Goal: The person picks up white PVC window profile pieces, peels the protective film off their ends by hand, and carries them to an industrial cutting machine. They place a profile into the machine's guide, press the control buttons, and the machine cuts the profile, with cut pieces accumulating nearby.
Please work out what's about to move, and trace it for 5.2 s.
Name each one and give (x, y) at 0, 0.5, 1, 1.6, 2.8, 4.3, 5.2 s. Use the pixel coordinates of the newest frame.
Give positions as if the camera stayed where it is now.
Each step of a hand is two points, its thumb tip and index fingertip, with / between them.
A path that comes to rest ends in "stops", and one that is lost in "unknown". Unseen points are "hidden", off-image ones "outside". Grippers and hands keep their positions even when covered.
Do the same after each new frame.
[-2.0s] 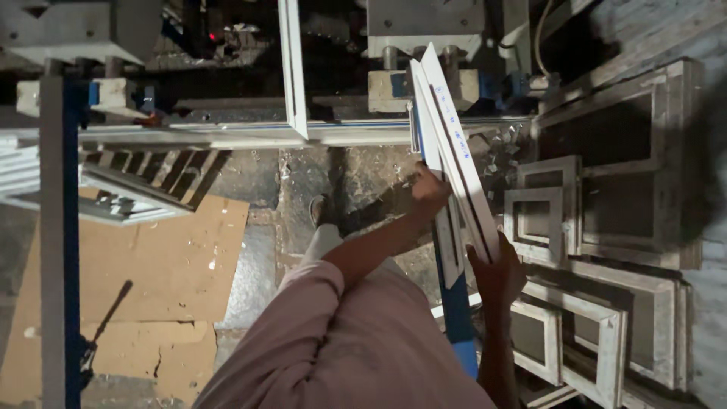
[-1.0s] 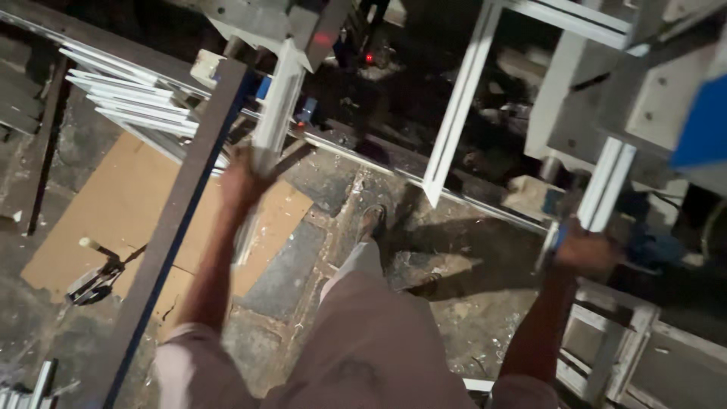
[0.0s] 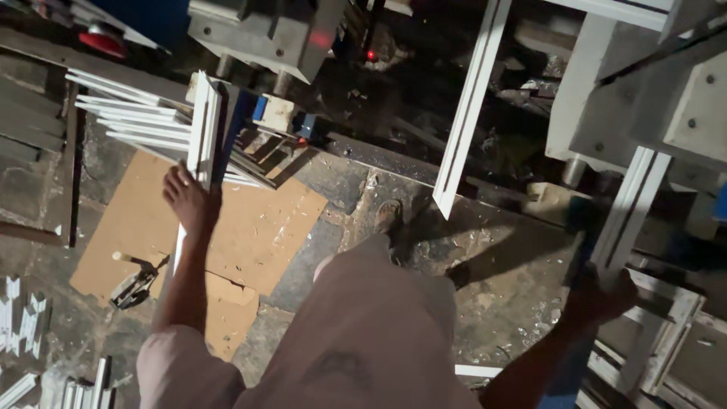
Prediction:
long white mitred PVC profile with slot: (632, 204) (625, 214) (648, 234) (646, 211) (609, 255) hidden hidden
left hand: (222, 181)/(186, 160) (500, 235)/(504, 216) (672, 209)/(679, 147) (653, 202)/(651, 143) (395, 381)/(405, 369) outside outside
right hand: (592, 259)/(632, 263) (591, 240)/(639, 260) (613, 259)/(634, 259) (610, 253)/(622, 250) outside outside outside

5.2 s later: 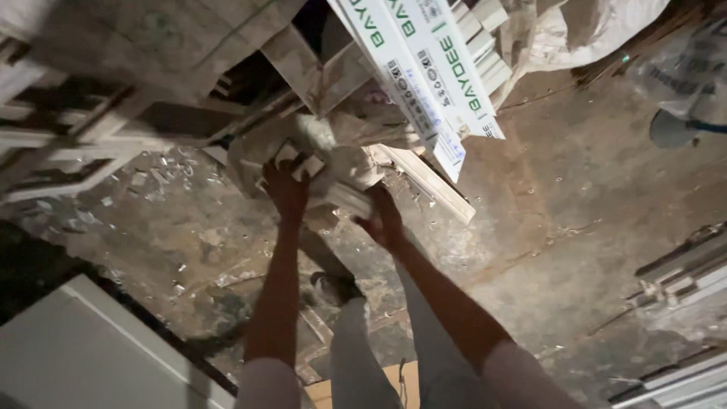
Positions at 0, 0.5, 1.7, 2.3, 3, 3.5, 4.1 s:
short white PVC offcut: (349, 200) (339, 189) (339, 189) hidden hidden hidden hidden
short PVC offcut with printed film: hidden hidden (465, 91) (465, 91) (471, 89) (413, 226) outside
left hand: (312, 160)/(287, 143) (394, 92)/(380, 72) outside (431, 43)/(397, 8) (448, 92)/(426, 56) (410, 217)/(400, 183) outside
right hand: (338, 209)/(358, 169) (532, 141)/(521, 129) outside (494, 95)/(498, 85) (449, 120)/(462, 123) (425, 235)/(444, 217) outside/(317, 401)

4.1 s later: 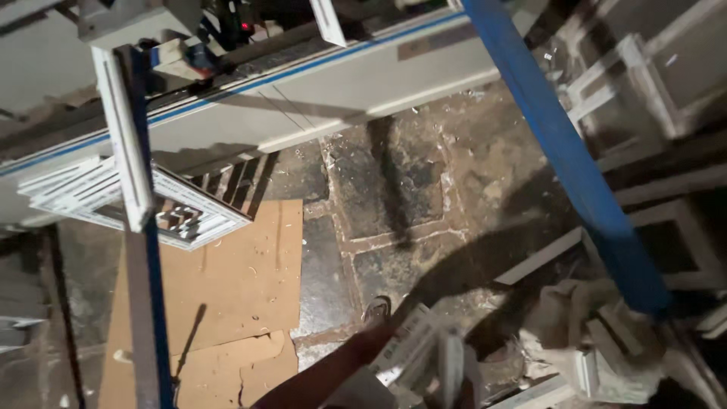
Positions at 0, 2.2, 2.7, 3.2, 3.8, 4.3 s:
short PVC offcut with printed film: (411, 347) hidden hidden (337, 172) (299, 54) outside
narrow short white PVC offcut: hidden hidden hidden (336, 221) (344, 49) hidden

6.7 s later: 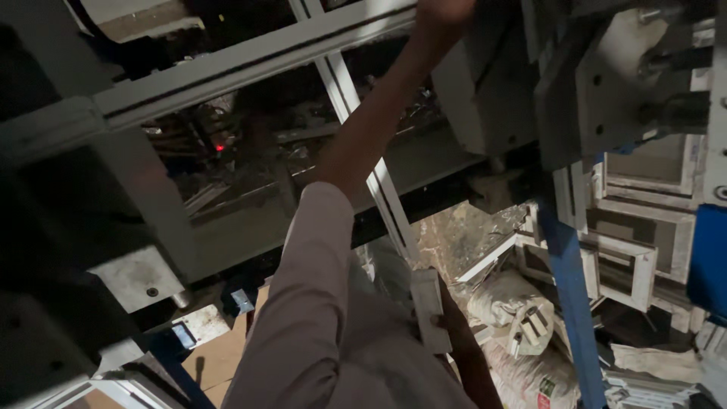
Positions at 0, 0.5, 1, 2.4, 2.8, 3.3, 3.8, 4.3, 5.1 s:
short PVC offcut with printed film: (431, 310) (431, 309) (425, 298) (412, 232) (412, 230) (415, 229) (424, 259) (475, 358) (549, 384)
narrow short white PVC offcut: hidden hidden hidden hidden hidden hidden hidden (451, 288) (560, 375)
right hand: (430, 317)/(431, 267) (427, 314)/(435, 267) (427, 302)/(420, 269) (426, 241)/(409, 203) (428, 241)/(411, 202) (428, 239)/(417, 205) (439, 271)/(435, 246) (481, 377)/(479, 339) (555, 382)/(555, 372)

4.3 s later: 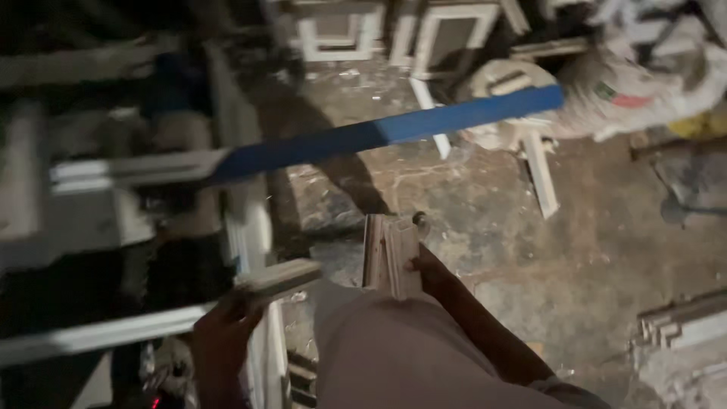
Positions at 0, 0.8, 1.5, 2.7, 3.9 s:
short PVC offcut with printed film: (392, 256) (562, 107) (575, 115) (399, 132) hidden
narrow short white PVC offcut: (278, 279) (552, 90) (559, 99) hidden hidden
left hand: (259, 309)/(246, 300) (568, 81)/(554, 77) (560, 88)/(551, 65) (390, 362)/(364, 368) outside
right hand: (403, 264)/(388, 235) (559, 100)/(551, 92) (575, 105)/(564, 100) (398, 148)/(387, 107) (12, 146)/(25, 128)

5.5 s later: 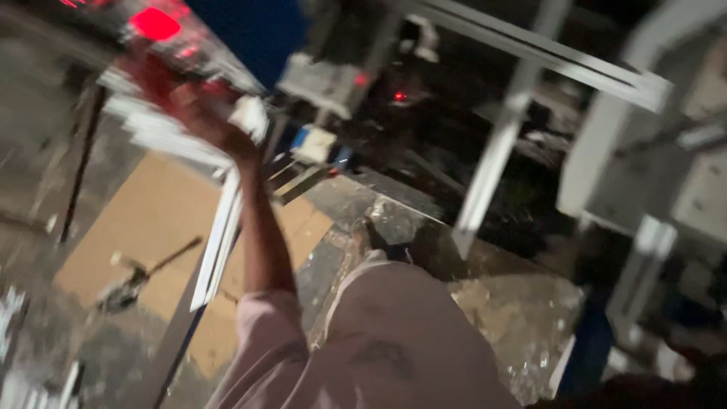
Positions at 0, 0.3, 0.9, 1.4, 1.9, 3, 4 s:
short PVC offcut with printed film: hidden hidden outside outside outside outside (647, 312)
left hand: (184, 94)/(199, 89) (160, 100)/(132, 80) (251, 174)/(241, 148) (418, 295)/(424, 282) (536, 342)/(533, 335) (651, 280)/(651, 264) (604, 261)/(602, 244)

